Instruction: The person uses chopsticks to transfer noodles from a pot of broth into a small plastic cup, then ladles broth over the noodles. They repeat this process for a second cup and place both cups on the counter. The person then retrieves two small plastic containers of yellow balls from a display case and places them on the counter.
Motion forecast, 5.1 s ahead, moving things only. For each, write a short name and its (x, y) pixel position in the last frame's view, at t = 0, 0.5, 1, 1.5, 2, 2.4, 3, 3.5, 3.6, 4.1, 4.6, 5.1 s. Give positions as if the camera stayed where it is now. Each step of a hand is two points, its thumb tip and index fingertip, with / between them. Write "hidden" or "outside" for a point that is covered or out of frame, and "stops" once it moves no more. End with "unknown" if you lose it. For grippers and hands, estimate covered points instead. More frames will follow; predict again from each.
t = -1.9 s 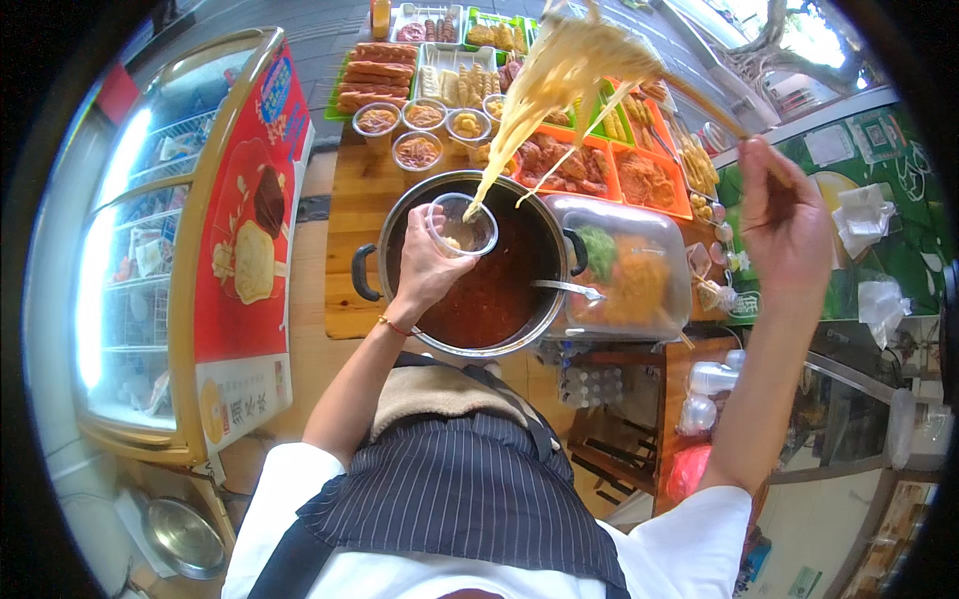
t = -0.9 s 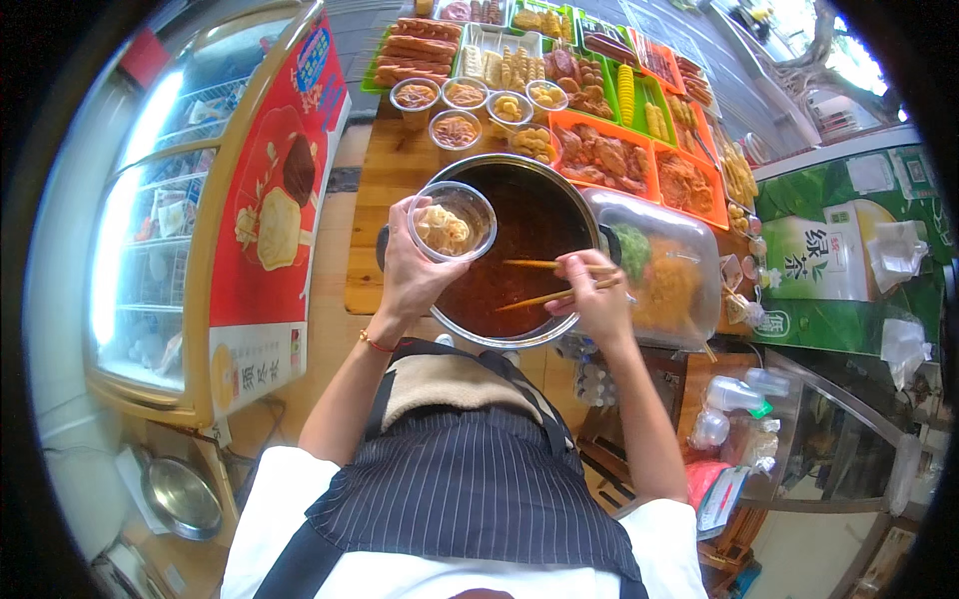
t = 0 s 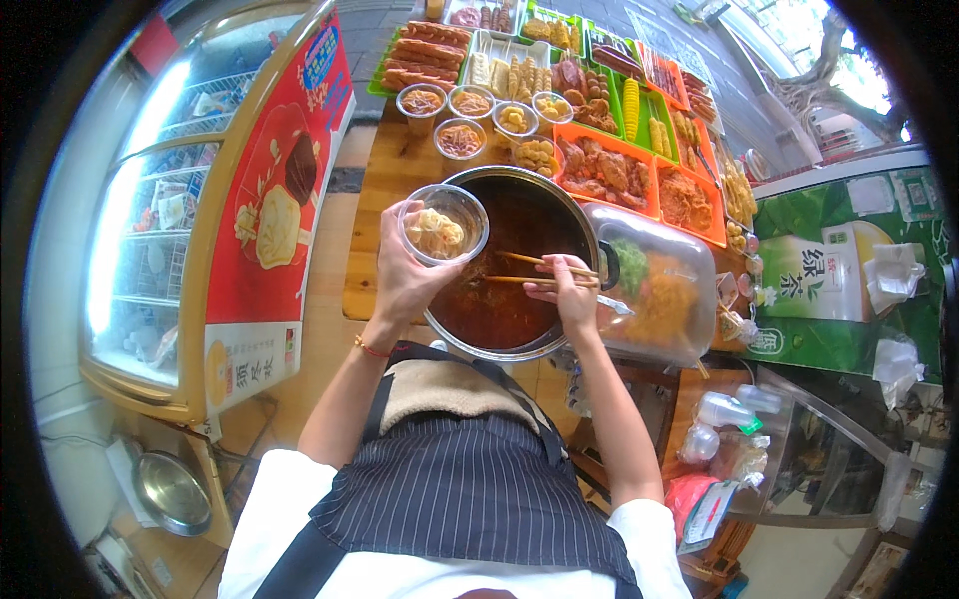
clear plastic cup: (444, 226) (446, 229) (465, 243) (485, 254) (522, 240) (497, 204) (505, 208) (473, 215) (471, 209) (466, 218) stops
pair of wooden chopsticks: (539, 273) (562, 270) (658, 220) (800, 157) (664, 259) (658, 234) (691, 242) (673, 288) (617, 298) (598, 320) (674, 319) (659, 337)
metal ladle: (604, 301) (604, 301) (604, 301) (604, 301) (604, 301) (604, 301) (604, 301) (604, 301) (604, 301) (604, 301) (604, 301) (575, 297)
bunch of pale noodles: (435, 232) (437, 236) (455, 249) (477, 258) (516, 248) (489, 211) (491, 212) (466, 216) (464, 212) (458, 221) stops
bunch of pale noodles: hidden (493, 260) (563, 197) (664, 100) (533, 249) (501, 209) (569, 188) (574, 234) (535, 254) hidden hidden hidden
left hand: (466, 258)/(421, 201) (467, 261)/(423, 205) (483, 272)/(438, 221) (502, 279)/(463, 235) (543, 283)/(501, 212) (512, 253)/(486, 171) (503, 255)/(498, 181) (475, 250)/(466, 189) (473, 247)/(464, 184) (470, 254)/(457, 193) stops
right hand: (559, 256)/(546, 257) (598, 267)/(583, 268) (719, 241)/(703, 235) (857, 229)/(839, 204) (713, 245)/(680, 242) (717, 223)/(685, 218) (777, 294)/(750, 276) (733, 322)/(714, 309) (669, 313)/(648, 304) (651, 313)/(611, 318) (642, 308)/(645, 300) (601, 319)/(600, 325)

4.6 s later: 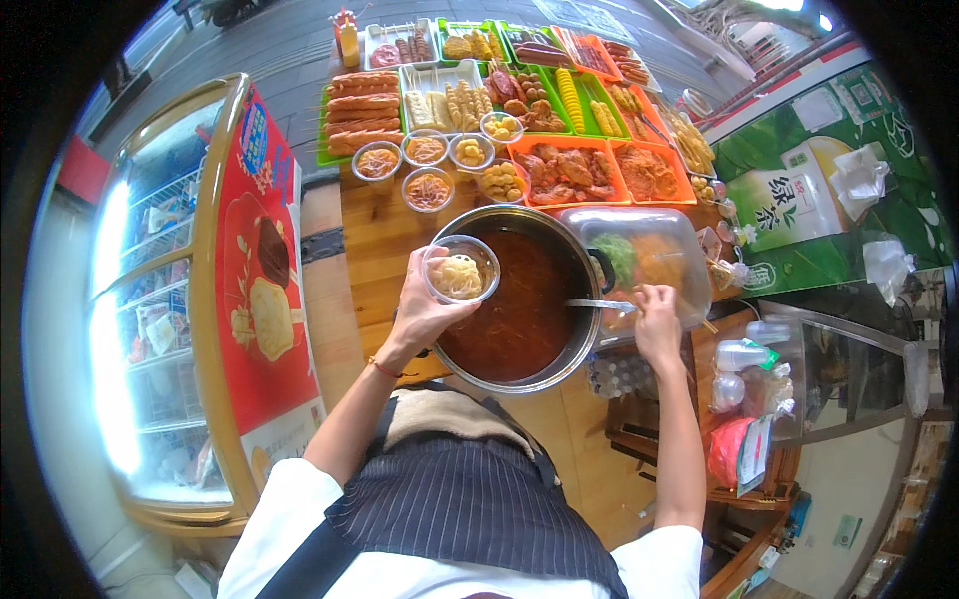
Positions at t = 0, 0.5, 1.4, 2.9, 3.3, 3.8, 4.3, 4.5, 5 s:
clear plastic cup: (460, 271) (458, 271) (458, 269) (498, 278) (498, 280) (499, 272) (486, 263) (482, 262) (475, 265)
pair of wooden chopsticks: (674, 299) (667, 322) (648, 370) (687, 410) (678, 383) (618, 441) (618, 394) (615, 380) (634, 351)
metal ladle: (593, 304) (582, 310) (576, 283) (593, 300) (576, 292) (576, 281) (587, 287) (568, 281) (573, 304)
bunch of pale noodles: (454, 276) (452, 277) (453, 275) (493, 280) (494, 277) (496, 273) (481, 265) (478, 264) (472, 268)
left hand: (476, 303)/(443, 251) (476, 304)/(441, 249) (477, 304)/(443, 248) (510, 308)/(490, 251) (524, 307)/(506, 250) (518, 301)/(497, 243) (501, 294)/(473, 238) (498, 295)/(471, 239) (491, 296)/(462, 240)
right hand: (644, 299)/(644, 290) (610, 321)/(610, 325) (588, 343)/(595, 346) (680, 347)/(664, 357) (648, 353)/(634, 358) (612, 389)/(619, 386) (596, 356)/(601, 364) (565, 339)/(572, 353) (618, 334)/(605, 341)

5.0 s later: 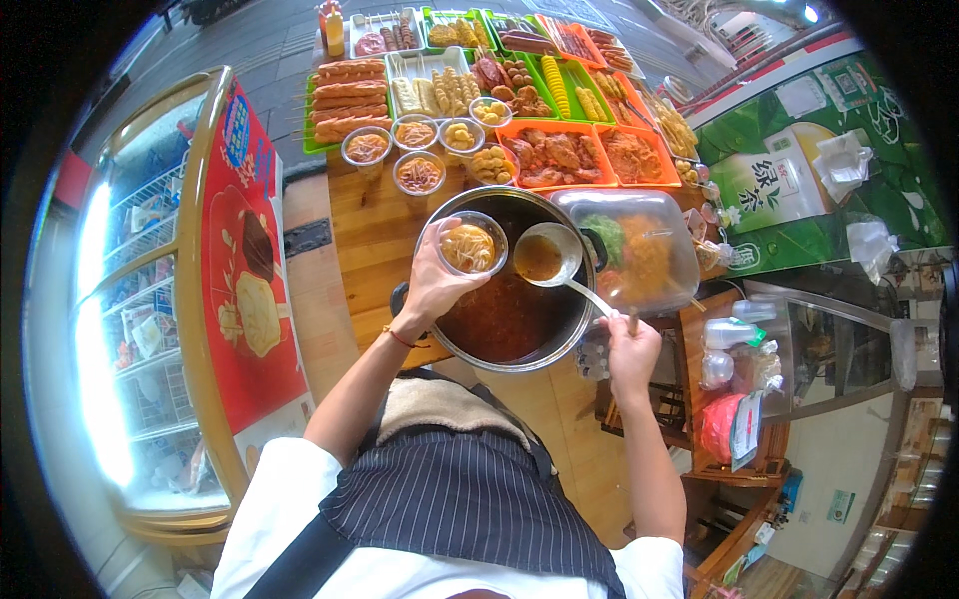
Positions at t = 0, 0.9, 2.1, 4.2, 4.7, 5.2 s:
clear plastic cup: (470, 246) (494, 263) (396, 194) (368, 195) stops
clear plastic cup: hidden hidden hidden hidden (744, 329) (721, 319)
pair of wooden chopsticks: (631, 326) (662, 384) (624, 366) (676, 287) stops
metal ladle: (569, 282) (575, 272) (570, 254) (610, 270) stops
bunch of pale noodles: (468, 249) (489, 264) (394, 195) (368, 194) stops
left hand: (487, 276)/(457, 221) (515, 291)/(492, 233) (428, 222)/(389, 168) (432, 450)/(433, 434) (556, 413)/(563, 394) (720, 356)/(696, 317)
right hand: (615, 311)/(602, 318) (638, 351)/(624, 356) (569, 334)/(576, 321) (735, 326)/(744, 338) (751, 331)/(757, 323) (735, 346)/(743, 316)

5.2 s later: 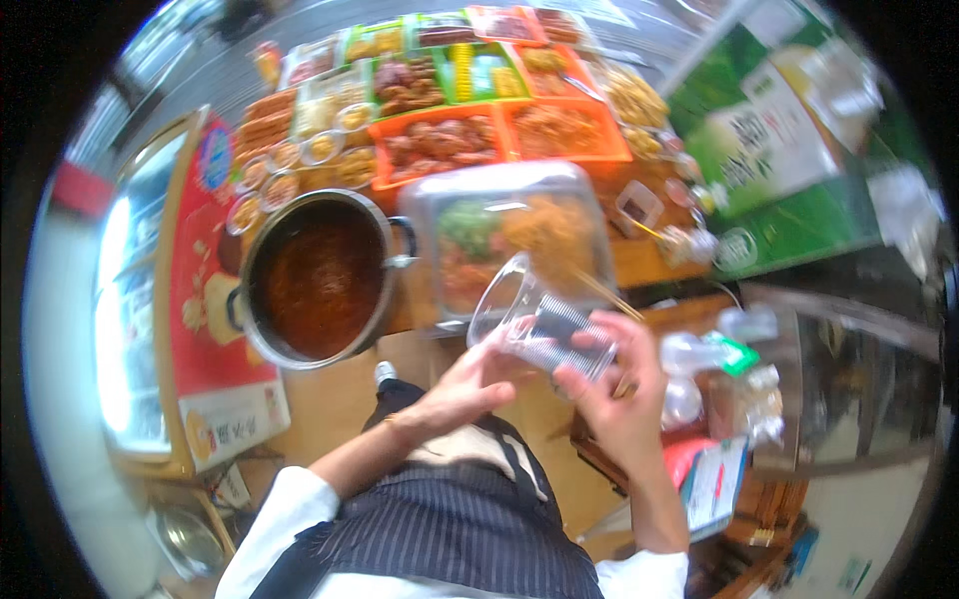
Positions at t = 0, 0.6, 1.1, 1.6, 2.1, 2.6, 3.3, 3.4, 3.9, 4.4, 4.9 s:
clear plastic cup: (536, 322) (223, 340) (200, 322) (200, 323) (201, 329) stops
pair of wooden chopsticks: (596, 288) (522, 294) (453, 267) (459, 287) (438, 275) (445, 268) (428, 275) (426, 278) (460, 274) (449, 296) (440, 254)
bunch of pale noodles: hidden hidden (205, 271) (205, 271) (205, 271) (247, 284) (241, 292) (249, 294) (263, 303) (243, 301) (243, 301)
left hand: (506, 385)/(530, 322) (233, 338)/(232, 316) (206, 323)/(211, 302) (206, 322)/(210, 304) (207, 326)/(211, 309) (201, 331)/(207, 311) stops
right hand: (566, 371)/(602, 320) (447, 209)/(415, 265) (365, 240)/(363, 247) (359, 256)/(357, 263) (342, 252)/(339, 253) (380, 242)/(370, 252) (344, 246)/(341, 260) (343, 250)/(341, 265) (396, 236)/(387, 249) (339, 267)/(344, 285) (343, 238)/(343, 243)

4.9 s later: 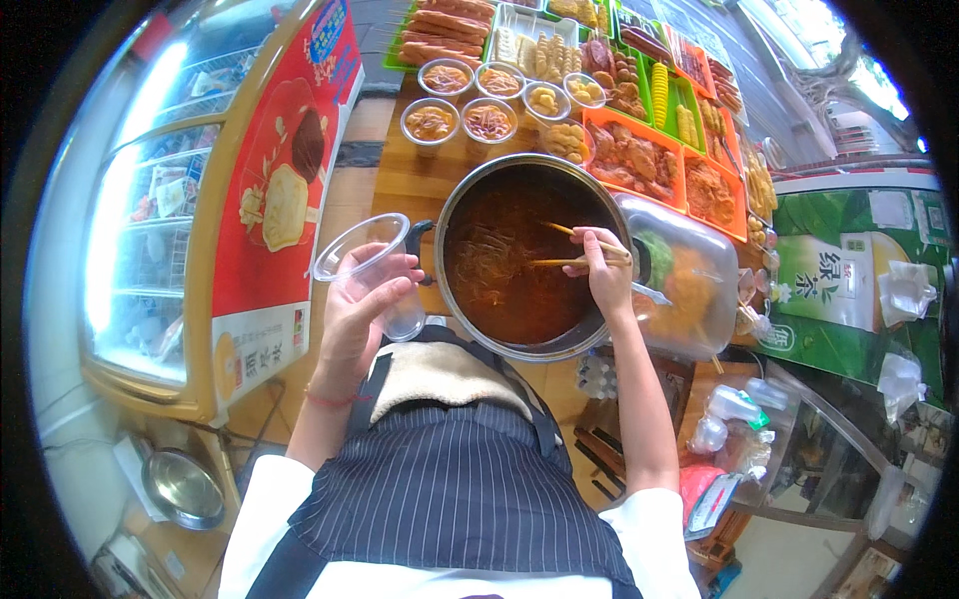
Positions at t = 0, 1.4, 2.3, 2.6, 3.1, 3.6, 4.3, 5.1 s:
clear plastic cup: (375, 273) (383, 270) (508, 231) (508, 214) (549, 203) (573, 214) (492, 213) (475, 206)
pair of wooden chopsticks: (581, 250) (556, 255) (698, 233) (747, 220) (847, 209) (691, 255) (581, 304) (603, 295)
bunch of pale noodles: (484, 262) (477, 246) (618, 202) (684, 183) (799, 157) (704, 344) (493, 233) (472, 223)
left hand: (401, 284)/(391, 244) (408, 293)/(385, 239) (514, 264)/(492, 194) (513, 246)/(494, 184) (553, 234)/(541, 174) (579, 258)/(563, 176) (509, 252)/(481, 182) (495, 244)/(460, 178)
right hand: (589, 232)/(575, 232) (588, 242)/(570, 245) (742, 254)/(726, 244) (796, 259)/(780, 245) (885, 286)/(876, 260) (733, 230)/(700, 233) (586, 283)/(577, 289) (632, 290)/(616, 289)

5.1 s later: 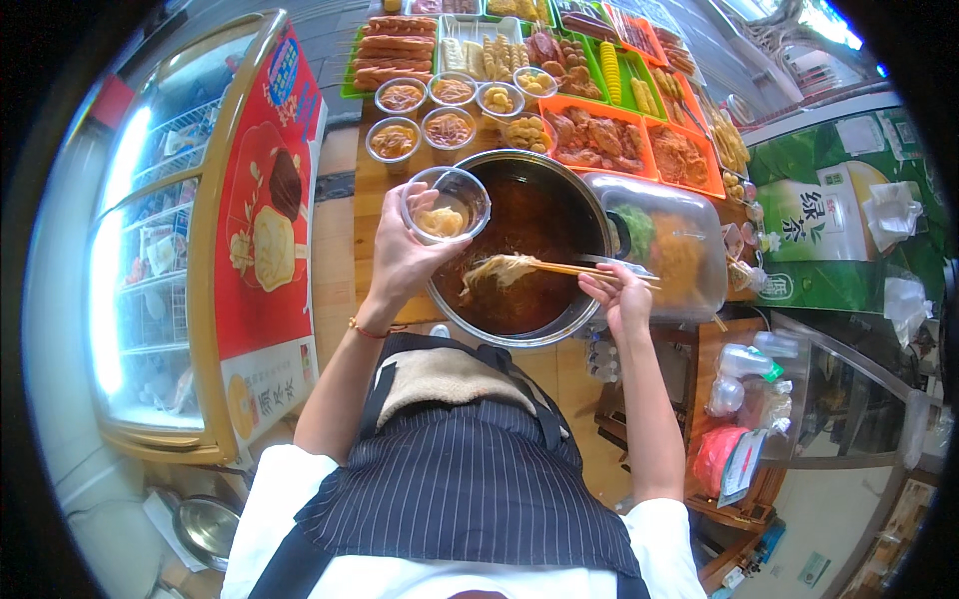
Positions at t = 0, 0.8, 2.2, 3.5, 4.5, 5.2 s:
clear plastic cup: (445, 208) (466, 213) (523, 211) (450, 203) (524, 242) (511, 210)
pair of wooden chopsticks: (589, 273) (648, 253) (627, 230) (603, 228) (711, 225) (664, 257)
bunch of pale noodles: (439, 220) (458, 227) (514, 228) (447, 214) (518, 254) (506, 222)
bunch of pale noodles: (499, 270) (567, 229) (522, 229) (442, 210) (515, 250) (502, 216)
bunch of pale noodles: hidden hidden hidden (525, 212) (576, 210) (527, 233)
left hand: (470, 241)/(427, 185) (486, 249)/(448, 187) (541, 253)/(507, 183) (476, 235)/(431, 185) (546, 276)/(505, 221) (528, 253)/(502, 185)
right hand: (616, 263)/(600, 264) (696, 264)/(679, 258) (647, 193)/(620, 205) (638, 226)/(623, 227) (780, 229)/(749, 220) (726, 234)/(685, 236)

